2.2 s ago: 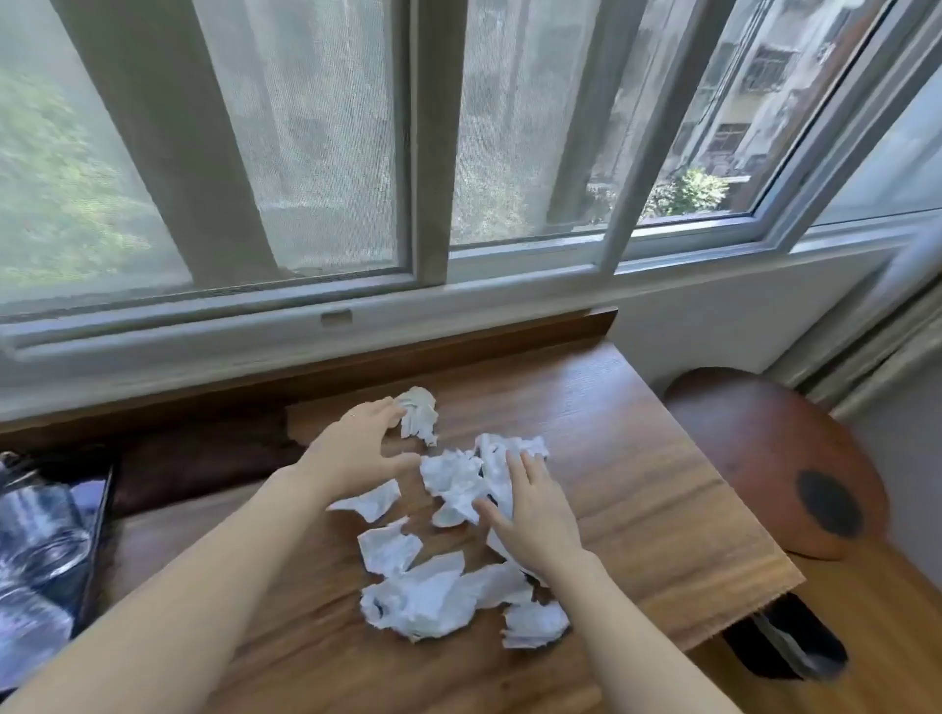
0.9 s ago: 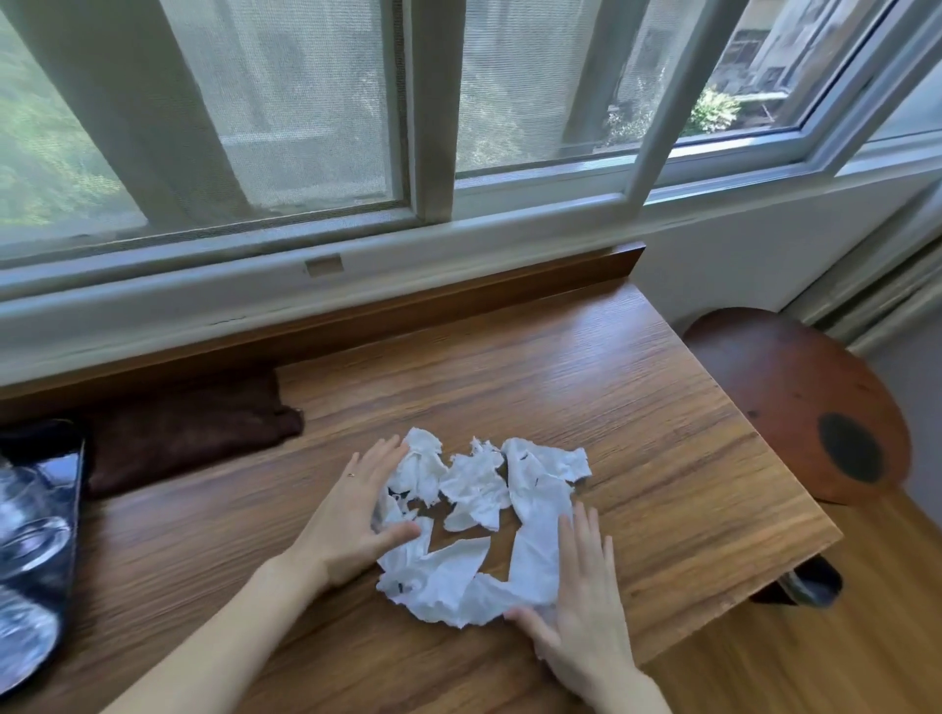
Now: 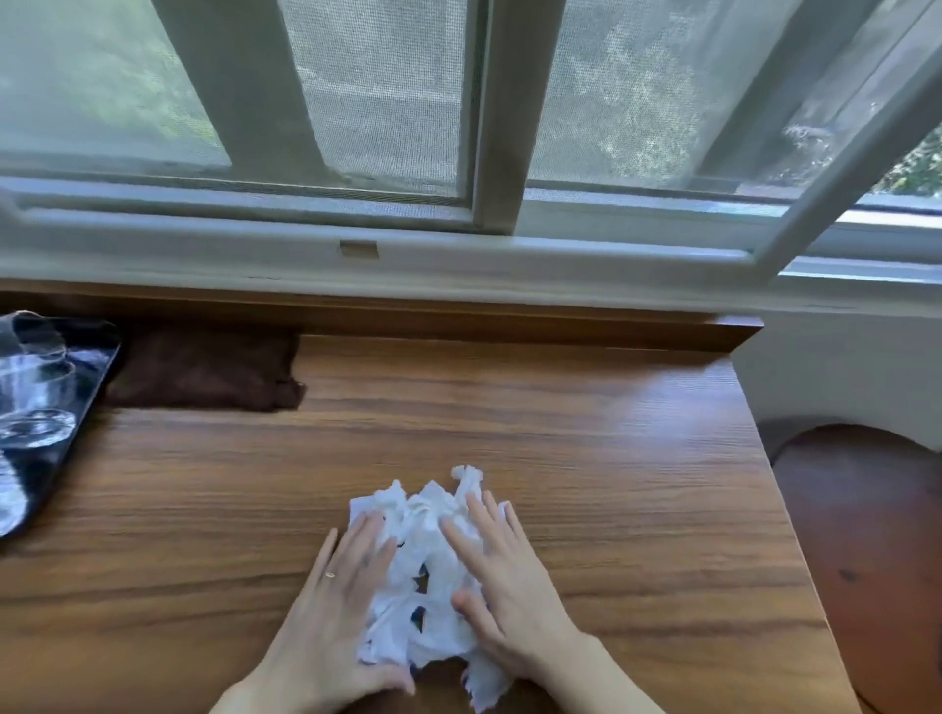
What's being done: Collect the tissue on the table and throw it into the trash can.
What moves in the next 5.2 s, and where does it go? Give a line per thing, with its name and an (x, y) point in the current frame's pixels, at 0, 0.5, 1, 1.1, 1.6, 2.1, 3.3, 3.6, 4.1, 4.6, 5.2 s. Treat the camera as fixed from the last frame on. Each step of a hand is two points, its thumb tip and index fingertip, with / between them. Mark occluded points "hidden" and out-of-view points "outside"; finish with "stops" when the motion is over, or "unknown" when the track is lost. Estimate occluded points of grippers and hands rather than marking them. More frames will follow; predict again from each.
crumpled white tissues: (424, 574) (434, 576) (448, 573) (449, 570) (454, 567) (504, 557) outside outside outside outside outside
left hand: (422, 685)/(400, 534) (431, 582)/(440, 532) (459, 670)/(442, 530) (449, 633)/(444, 535) (454, 596)/(458, 542) (491, 577)/(515, 562) outside outside outside outside outside
right hand: (448, 582)/(446, 508) (417, 616)/(447, 535) (432, 586)/(448, 527) (423, 598)/(448, 513) (434, 577)/(454, 503) (488, 573)/(502, 485) outside outside outside outside outside

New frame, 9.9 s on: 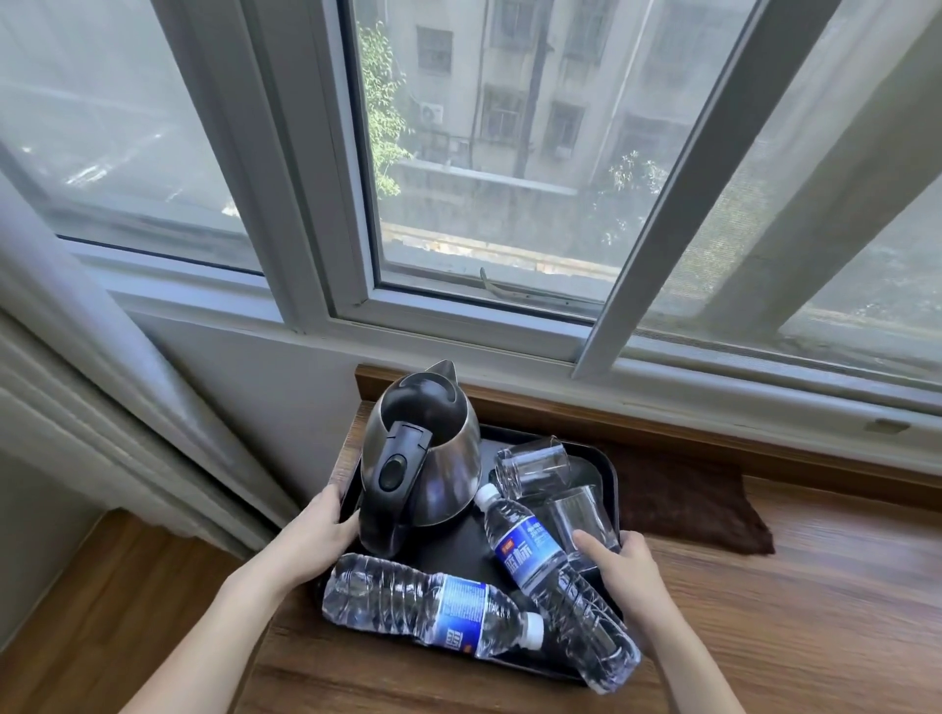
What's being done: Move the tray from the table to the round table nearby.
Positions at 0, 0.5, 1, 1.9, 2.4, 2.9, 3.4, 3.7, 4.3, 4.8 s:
black tray with kettle, bottles and glasses: (471, 552) (480, 548) (601, 600) outside outside outside outside outside outside outside
left hand: (379, 509)/(371, 466) (384, 502)/(369, 486) (490, 517)/(468, 515) outside outside outside outside outside outside outside
right hand: (571, 538)/(594, 548) (591, 532)/(618, 539) (774, 629)/(787, 646) outside outside outside outside outside outside outside

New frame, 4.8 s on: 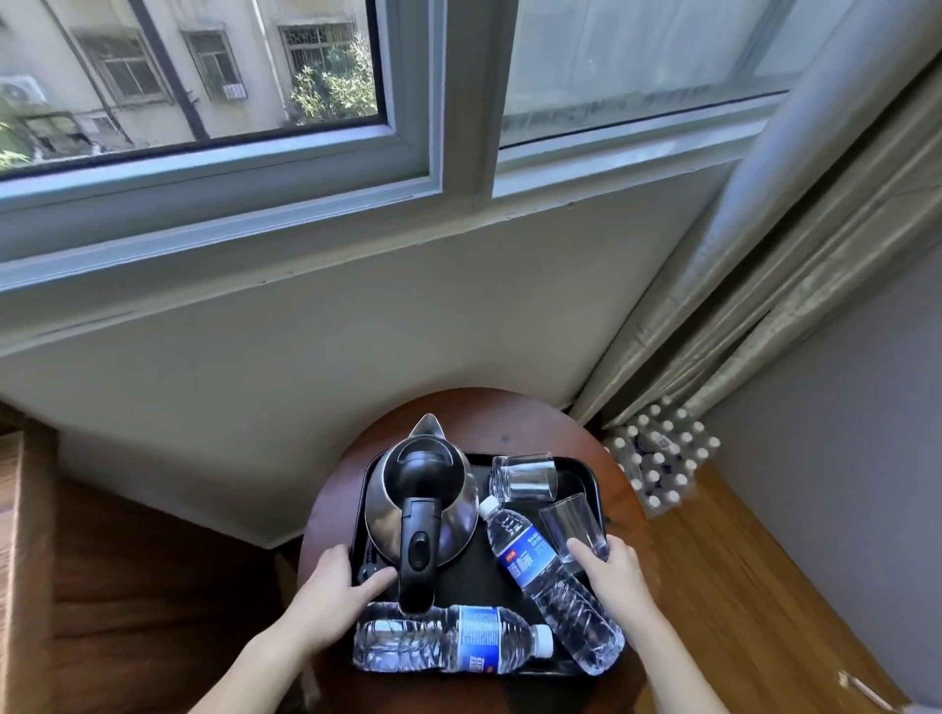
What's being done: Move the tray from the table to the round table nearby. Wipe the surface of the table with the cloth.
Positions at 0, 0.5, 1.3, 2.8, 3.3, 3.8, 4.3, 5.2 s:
black tray with kettle, bottles and glasses: (480, 565) (428, 545) (428, 545) hidden hidden hidden hidden hidden
left hand: (391, 572)/(363, 580) (365, 552)/(328, 492) outside unknown
right hand: (570, 537)/(602, 531) (543, 529)/(600, 497) outside unknown

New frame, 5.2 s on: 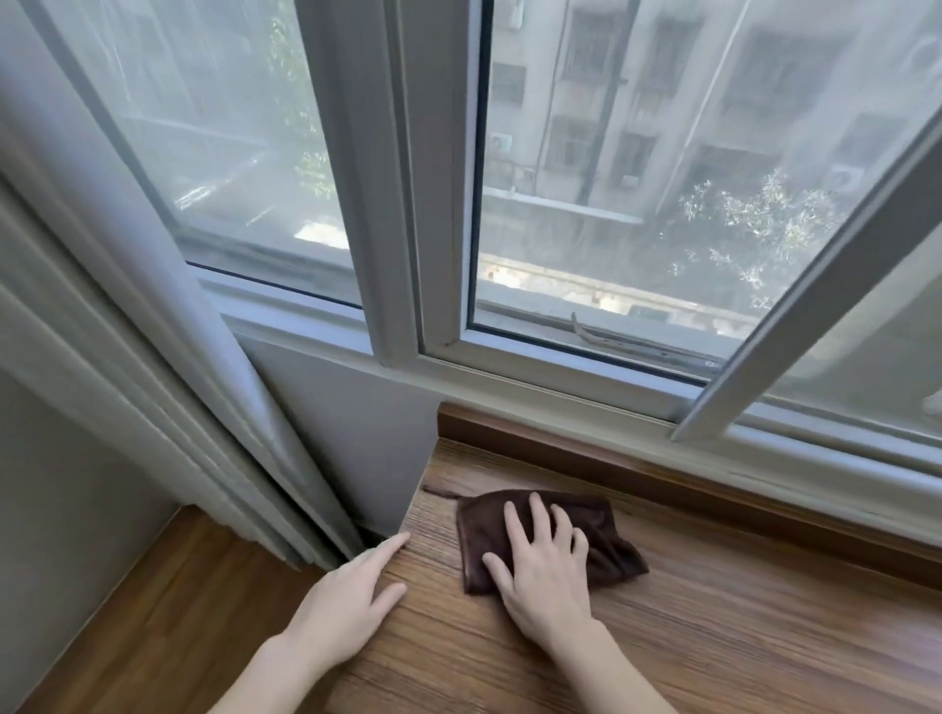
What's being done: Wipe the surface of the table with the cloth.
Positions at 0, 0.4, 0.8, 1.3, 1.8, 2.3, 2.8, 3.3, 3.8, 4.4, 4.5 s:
dark brown cloth: (545, 542) (512, 496) (499, 489) (496, 506) (472, 630) outside outside (505, 656) (541, 508) (541, 511) (540, 518)
left hand: (406, 581)/(411, 525) (409, 599)/(400, 525) (381, 617)/(389, 575) (369, 621)/(386, 580) (344, 671)/(359, 641) (330, 682)/(361, 664) (345, 673)/(366, 633) (371, 629)/(373, 577) (386, 607)/(380, 553) stops
right hand: (488, 565)/(512, 531) (456, 503)/(482, 473) (442, 482)/(468, 450) (437, 509)/(462, 475) (399, 654)/(431, 595) outside outside (445, 657)/(463, 600) (495, 489)/(507, 454) (492, 499)/(510, 480) (492, 509)/(509, 488)

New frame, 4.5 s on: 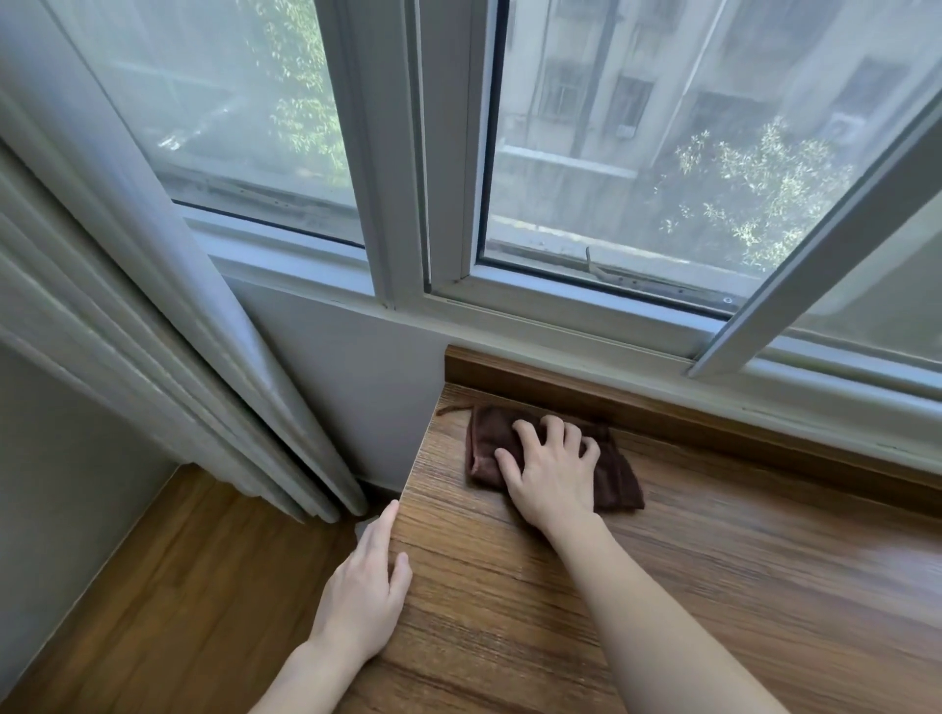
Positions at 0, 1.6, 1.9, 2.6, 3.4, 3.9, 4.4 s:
dark brown cloth: (551, 459) hidden (553, 635) (603, 460) (594, 571) outside outside

